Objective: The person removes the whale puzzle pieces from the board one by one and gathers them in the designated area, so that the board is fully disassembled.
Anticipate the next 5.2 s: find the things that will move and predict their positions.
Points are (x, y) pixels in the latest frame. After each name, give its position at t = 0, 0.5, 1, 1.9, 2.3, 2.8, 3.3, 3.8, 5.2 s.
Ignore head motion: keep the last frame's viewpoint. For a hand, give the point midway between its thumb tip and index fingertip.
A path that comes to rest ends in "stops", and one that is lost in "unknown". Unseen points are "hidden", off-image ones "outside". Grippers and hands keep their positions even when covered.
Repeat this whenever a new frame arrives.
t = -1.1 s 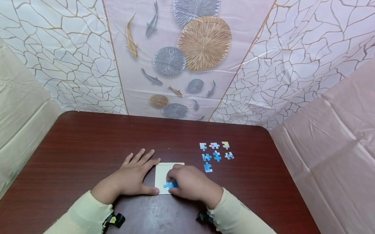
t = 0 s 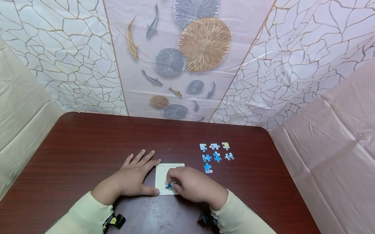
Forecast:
blue whale puzzle edge piece: (169, 186) (184, 174) (206, 160) (219, 164) stops
right hand: (176, 184) (189, 171) (212, 158) (223, 161) (223, 161) (223, 162) (220, 159) (199, 163) (178, 186)

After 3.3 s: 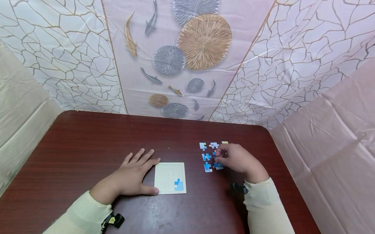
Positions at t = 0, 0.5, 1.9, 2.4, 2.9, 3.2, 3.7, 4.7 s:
light blue puzzle corner piece: (179, 185) (179, 185) (177, 183) (176, 185) (178, 183) (191, 170) (222, 158) (232, 165)
right hand: (220, 158) (199, 162) (178, 185) (177, 184) (181, 178) (193, 165) (222, 152) (231, 158)

